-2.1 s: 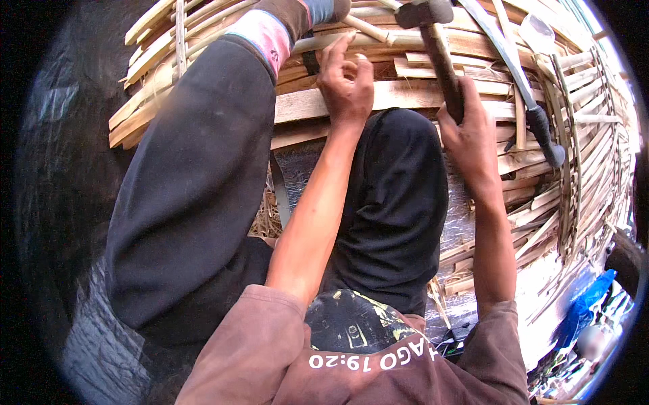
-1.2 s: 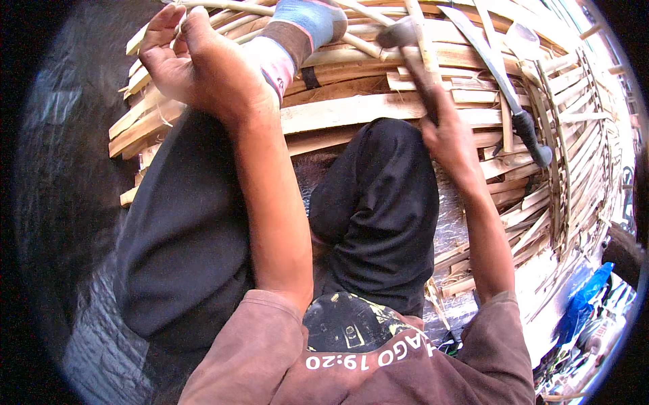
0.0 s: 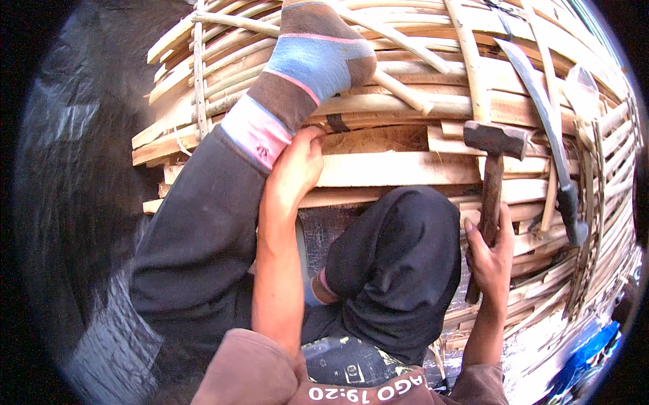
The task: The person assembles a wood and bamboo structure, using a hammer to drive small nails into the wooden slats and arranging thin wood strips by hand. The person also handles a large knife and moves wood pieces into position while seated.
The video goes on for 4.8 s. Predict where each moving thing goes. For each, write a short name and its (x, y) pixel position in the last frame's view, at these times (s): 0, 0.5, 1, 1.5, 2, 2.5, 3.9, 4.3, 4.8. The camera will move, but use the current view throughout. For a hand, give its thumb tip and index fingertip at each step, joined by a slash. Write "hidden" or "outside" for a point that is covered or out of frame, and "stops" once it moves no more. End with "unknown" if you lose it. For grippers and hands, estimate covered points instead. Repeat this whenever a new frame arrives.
hammer with wooden handle: (493, 182) (488, 159) (511, 189) (508, 202) (506, 211) (504, 208) (545, 148) (555, 192) (555, 192)
small metal nail: hidden hidden hidden hidden hidden hidden (364, 108) (361, 137) (407, 164)
left hand: (316, 138)/(319, 134) (339, 149)/(328, 149) (342, 151)/(331, 145) (336, 147)/(328, 142) (336, 149)/(333, 148) (346, 149)/(341, 140) (362, 124)/(357, 107) (374, 137)/(353, 103) (403, 166)/(388, 112)
right hand: (468, 221)/(480, 210) (468, 215)/(481, 199) (480, 233)/(494, 211) (477, 243)/(488, 229) (474, 249)/(486, 234) (473, 248)/(485, 233) (528, 174)/(544, 150) (489, 173)/(502, 149) (409, 170)/(400, 161)

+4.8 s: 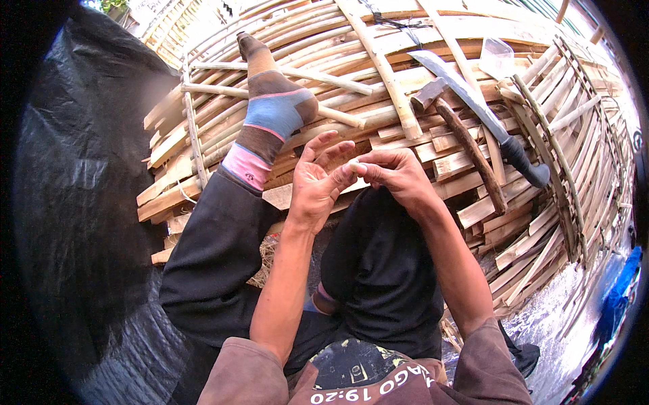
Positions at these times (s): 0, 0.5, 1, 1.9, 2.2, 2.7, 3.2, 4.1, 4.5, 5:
hammer with wooden handle: (461, 137) (461, 137) (461, 137) (461, 137) (453, 125) (450, 141) (388, 136) (384, 113) (379, 114) (379, 138)
small metal nail: (356, 166) (348, 126) (355, 121) (356, 121) stops
left hand: (350, 166)/(334, 135) (336, 137)/(332, 124) (351, 131)/(344, 114) (357, 124)/(336, 100) (360, 121)/(334, 102) (363, 123)/(336, 104) (363, 121)/(333, 99) (363, 119)/(330, 93) (365, 120)/(330, 94) (366, 120)/(333, 96)
right hand: (356, 169)/(351, 167) (355, 122)/(352, 122) (361, 117)/(362, 114) (359, 122)/(361, 120) (436, 131)/(450, 112) (456, 168)/(461, 150) (412, 178)/(419, 162) (408, 158)/(422, 144) (404, 158)/(418, 148) (404, 171)/(413, 165)

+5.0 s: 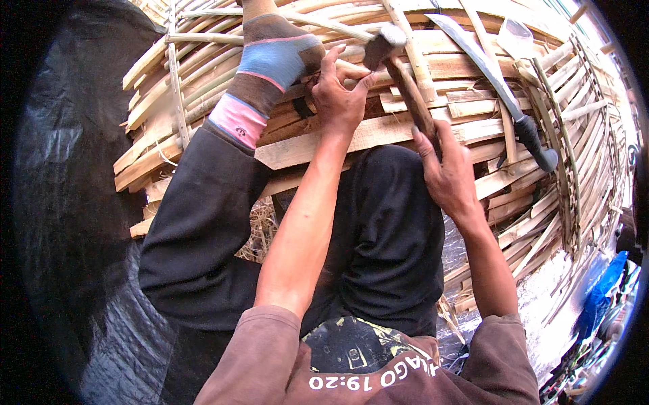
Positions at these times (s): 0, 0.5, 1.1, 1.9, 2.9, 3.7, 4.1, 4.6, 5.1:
hammer with wooden handle: (408, 91) (459, 157) (442, 145) (430, 141) (443, 135) (443, 138) (430, 116) (438, 170) (435, 154)
small metal nail: (371, 74) (372, 72) (367, 73) (358, 68) (363, 64) (363, 68) (367, 67) (361, 69) (368, 67)
left hand: (377, 75)/(342, 46) (374, 72)/(343, 48) (371, 74)/(346, 53) (360, 68)/(349, 64) (366, 65)/(351, 60) (369, 68)/(350, 62) (373, 69)/(354, 63) (367, 67)/(354, 66) (373, 70)/(362, 62)
right hand: (421, 134)/(429, 129) (459, 197)/(467, 184) (441, 186)/(451, 172) (432, 180)/(442, 168) (443, 176)/(448, 168) (442, 179)/(447, 170) (433, 169)/(439, 155) (438, 211)/(446, 197) (433, 199)/(440, 184)

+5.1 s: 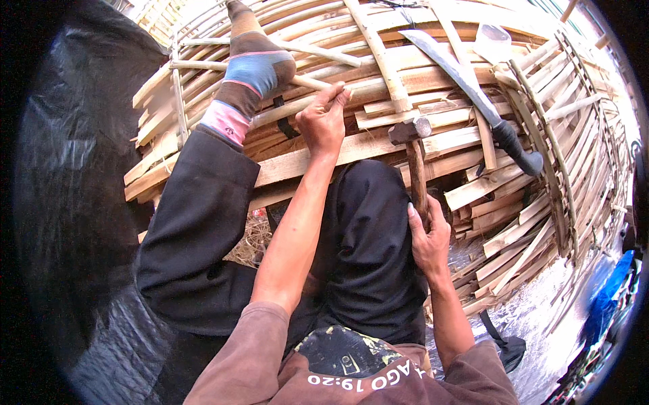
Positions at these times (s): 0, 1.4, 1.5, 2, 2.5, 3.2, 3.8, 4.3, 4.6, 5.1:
hammer with wooden handle: (416, 167) (385, 112) (392, 113) (396, 116) (400, 116) (380, 104) (379, 111) (391, 96) (394, 93) (390, 100)
left hand: (349, 91)/(340, 84) (352, 95)/(323, 71) (353, 94)/(324, 72) (352, 90)/(326, 73) (352, 92)/(329, 76) (353, 97)/(348, 87) stops
right hand: (410, 209)/(419, 195) (387, 161)/(397, 145) (391, 160)/(400, 146) (396, 158)/(404, 147) (397, 159)/(401, 151) (392, 151)/(397, 137) (390, 156)/(400, 135) (394, 150)/(403, 129) (399, 147)/(409, 127) (390, 150)/(399, 131)

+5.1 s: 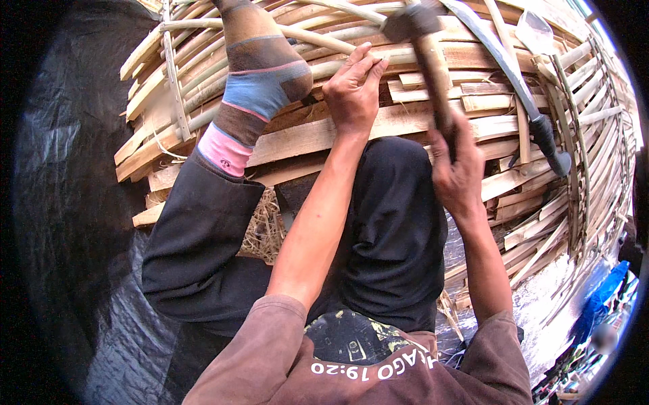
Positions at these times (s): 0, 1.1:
hammer with wooden handle: (432, 73) (420, 80)

